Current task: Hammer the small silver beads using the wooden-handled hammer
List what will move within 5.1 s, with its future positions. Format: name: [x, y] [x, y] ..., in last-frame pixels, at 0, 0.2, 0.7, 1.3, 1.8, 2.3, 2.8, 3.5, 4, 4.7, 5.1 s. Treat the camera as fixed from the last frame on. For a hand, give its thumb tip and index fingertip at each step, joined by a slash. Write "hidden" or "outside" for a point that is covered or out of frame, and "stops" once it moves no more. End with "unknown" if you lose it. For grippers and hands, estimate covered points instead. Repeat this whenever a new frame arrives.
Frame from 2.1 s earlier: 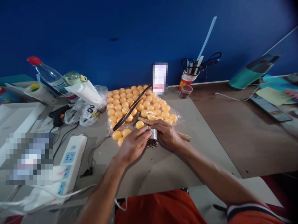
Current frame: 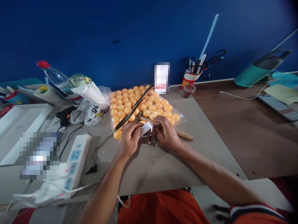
small white cardboard box: [147, 128] [146, 126] [149, 129] [148, 128] [152, 124] [182, 101] stops
orange ball covered in silver studs: hidden hidden hidden hidden hidden [143, 138] [141, 135] [141, 132] [145, 132] [144, 131] [147, 131]
left hand: [140, 128]/[144, 126] [140, 127]/[143, 125] [142, 130]/[145, 127] [142, 129]/[144, 126] [143, 128]/[146, 127] [146, 129]/[149, 132] [142, 128]/[143, 125] [143, 136]/[143, 125] [148, 133]/[147, 127] [147, 133]/[147, 125] [151, 135]/[148, 126]
right hand: [157, 128]/[152, 120] [159, 130]/[154, 129] [152, 140]/[147, 140] [158, 133]/[153, 130] [161, 126]/[161, 129] [182, 111]/[178, 108] [155, 137]/[151, 137] [153, 138]/[154, 141] [159, 134]/[156, 134] [156, 131]/[155, 130] [153, 135]/[155, 134]

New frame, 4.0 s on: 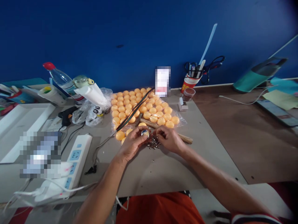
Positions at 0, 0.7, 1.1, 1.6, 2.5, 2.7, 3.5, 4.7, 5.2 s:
right hand: [158, 136]/[156, 137] [156, 134]/[155, 132] [153, 137]/[155, 136] [152, 138]/[154, 138] [152, 137]/[154, 138] [152, 137]/[154, 138] [152, 136]/[153, 138] [151, 136]/[156, 137] [162, 128]/[160, 128]

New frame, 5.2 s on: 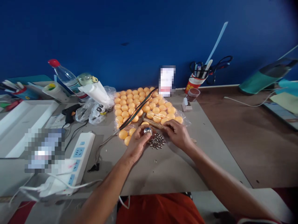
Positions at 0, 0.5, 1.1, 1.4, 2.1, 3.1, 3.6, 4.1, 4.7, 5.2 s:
orange ball covered in silver studs: [148, 131] [145, 131] [145, 129] [146, 129] [142, 128] [139, 129] [137, 129] stops
left hand: [152, 133]/[149, 127] [145, 127]/[145, 125] [148, 133]/[145, 124] [151, 134]/[146, 125] [149, 129]/[142, 124] [147, 128]/[140, 124] [145, 127]/[139, 123] stops
right hand: [165, 128]/[163, 128] [163, 131]/[162, 131] [165, 131]/[162, 127] [166, 130]/[164, 128] [165, 131]/[166, 138] [166, 132]/[164, 130] stops

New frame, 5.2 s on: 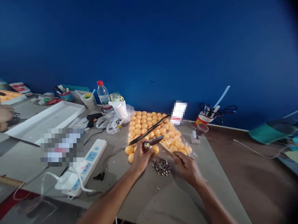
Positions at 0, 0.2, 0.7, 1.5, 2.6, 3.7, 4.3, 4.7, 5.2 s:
right hand: [174, 157]/[172, 158] [174, 156]/[172, 159] [175, 156]/[173, 159] [174, 156]/[173, 160] [173, 159]/[170, 158] [174, 158]/[171, 157] [173, 159]/[170, 158] [173, 159]/[170, 158] [178, 154]/[175, 152]

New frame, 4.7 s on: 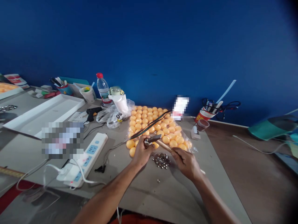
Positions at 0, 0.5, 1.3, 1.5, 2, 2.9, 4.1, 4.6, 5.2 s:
orange ball covered in silver studs: [148, 143] [147, 142] [150, 145] [150, 145] [150, 145] [151, 145] [151, 145] [139, 135] [154, 146]
wooden-handled hammer: [169, 149] [176, 144] [174, 147] [174, 148] stops
left hand: [155, 144]/[150, 139] [155, 143]/[151, 138] [154, 142]/[153, 141] [154, 141]/[152, 141] [156, 143]/[155, 143] [157, 143]/[155, 143] [153, 143]/[155, 141] [144, 135]/[142, 131] [156, 144]/[159, 143]
right hand: [173, 153]/[171, 152] [178, 149]/[176, 146] [175, 148]/[175, 144] [172, 150]/[170, 147] [166, 158]/[164, 161] [170, 177]/[172, 181] [166, 177]/[167, 181] [164, 176]/[165, 179] [170, 154]/[170, 157]

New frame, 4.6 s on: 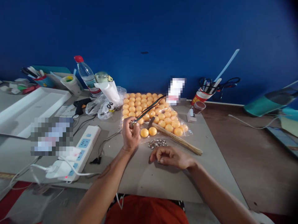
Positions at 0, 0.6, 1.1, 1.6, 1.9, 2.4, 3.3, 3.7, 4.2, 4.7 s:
orange ball covered in silver studs: [133, 124] [148, 134] [157, 140] stops
left hand: [138, 124]/[135, 120] [150, 132]/[153, 130] [163, 146]/[164, 135] [162, 145]/[161, 134] [162, 144]/[161, 134] [162, 145]/[161, 133] [161, 145]/[161, 134] [160, 144]/[161, 133] stops
right hand: [160, 162]/[162, 164] [165, 140]/[165, 143] [169, 139]/[167, 138] [165, 141]/[165, 141] [163, 142]/[163, 142] [161, 143]/[163, 143] stops

